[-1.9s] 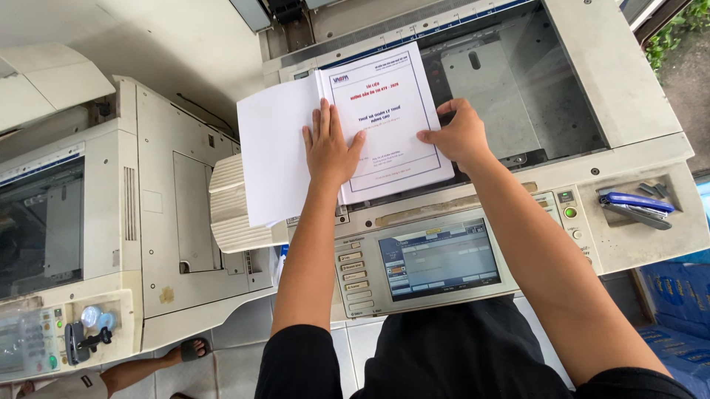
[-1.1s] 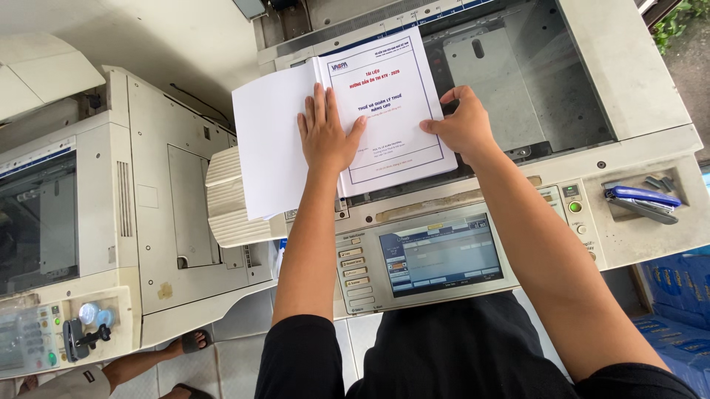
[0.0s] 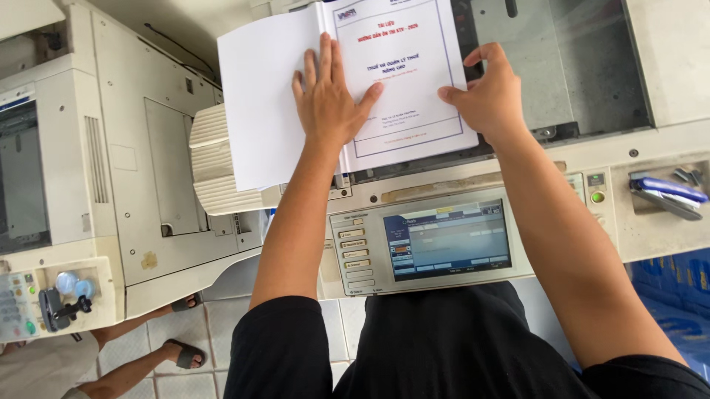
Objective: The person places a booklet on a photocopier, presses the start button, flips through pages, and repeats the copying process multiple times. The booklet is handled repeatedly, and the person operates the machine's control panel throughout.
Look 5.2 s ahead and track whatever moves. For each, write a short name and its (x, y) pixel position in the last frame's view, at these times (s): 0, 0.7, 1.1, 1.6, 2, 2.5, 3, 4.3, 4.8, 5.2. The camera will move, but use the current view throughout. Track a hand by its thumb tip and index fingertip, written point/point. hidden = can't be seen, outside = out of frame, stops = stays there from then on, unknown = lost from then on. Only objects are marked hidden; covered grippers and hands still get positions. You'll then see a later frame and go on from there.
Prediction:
white bound booklet: (338, 89) (342, 76) (342, 77) (341, 77) (356, 78) (453, 62) (481, 52) (470, 58) (469, 60) (464, 58)
left hand: (381, 86)/(331, 42) (386, 74)/(337, 31) (384, 75)/(336, 32) (379, 72)/(335, 31) (401, 79)/(360, 35) (505, 63)/(460, 14) (535, 45)/outside (539, 49)/(475, 5) (546, 52)/(475, 6) (539, 49)/outside
right hand: (446, 90)/(472, 63) (592, 241)/(597, 290) (580, 241)/(579, 288) (578, 240)/(568, 280) (580, 239)/(562, 278) (584, 242)/(562, 279) (584, 241)/(556, 276) (589, 260)/(574, 291) (580, 260)/(574, 289) (580, 245)/(569, 282)

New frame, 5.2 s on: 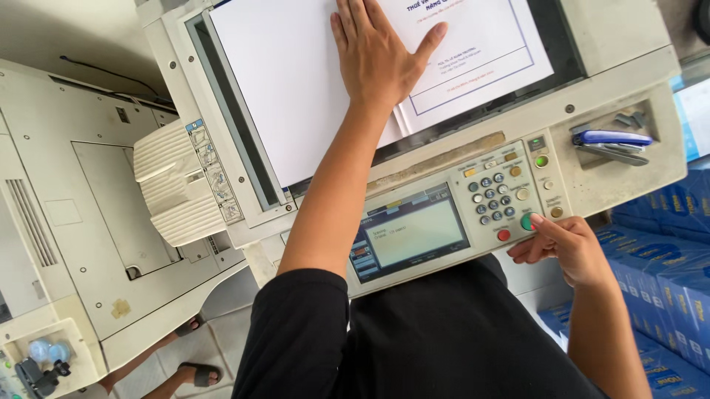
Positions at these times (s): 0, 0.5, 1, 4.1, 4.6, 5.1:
white bound booklet: (372, 55) (369, 57) (368, 91) (344, 125) (309, 78) (198, 141)
left hand: (443, 31)/outside (413, 157)/(411, 114) (393, 165)/(394, 152) (295, 122)/(233, 70) (146, 88)/(89, 78) (73, 212)/(85, 181)
right hand: (535, 217)/(532, 255) (530, 221)/(533, 253) (413, 163)/(408, 130) unknown

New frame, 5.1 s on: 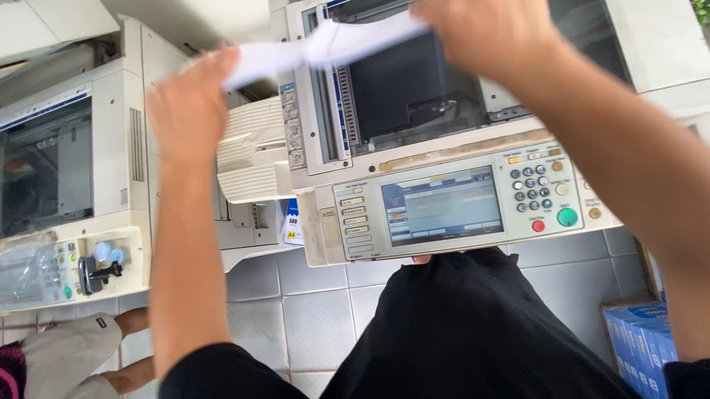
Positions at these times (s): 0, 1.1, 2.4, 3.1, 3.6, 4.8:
white bound booklet: (316, 47) (354, 88) (350, 67) (351, 66) (352, 64) (358, 68)
left hand: (212, 79)/(232, 56) (375, 93)/(338, 60) (374, 65)/(341, 33) (376, 67)/(342, 35) (390, 71)/(345, 34) (399, 75)/(354, 30)
right hand: (445, 29)/(437, 35) (449, 63)/(455, 39) (434, 66)/(443, 39) (434, 71)/(443, 40) (451, 63)/(460, 44) (583, 212)/(571, 244)

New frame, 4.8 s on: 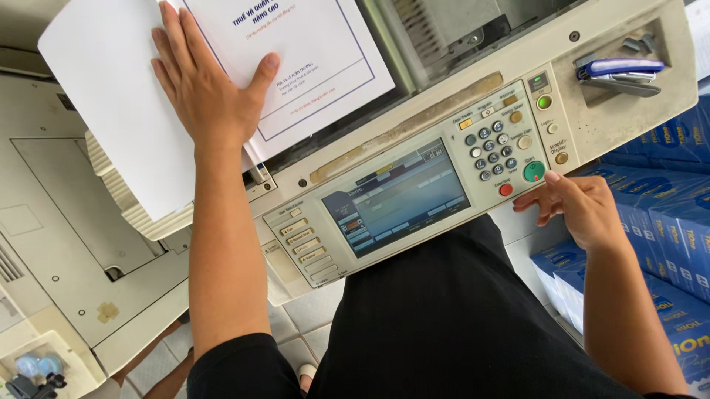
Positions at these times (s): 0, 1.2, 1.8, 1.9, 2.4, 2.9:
white bound booklet: (216, 72) (294, 21) outside outside outside (354, 6)
left hand: (279, 65)/(179, 12) (377, 25)/outside outside outside outside outside
right hand: (550, 172)/(542, 211) (528, 175)/(519, 208) (528, 184)/(517, 215) (528, 183)/(517, 214) (535, 175)/(526, 205) (537, 175)/(530, 205)

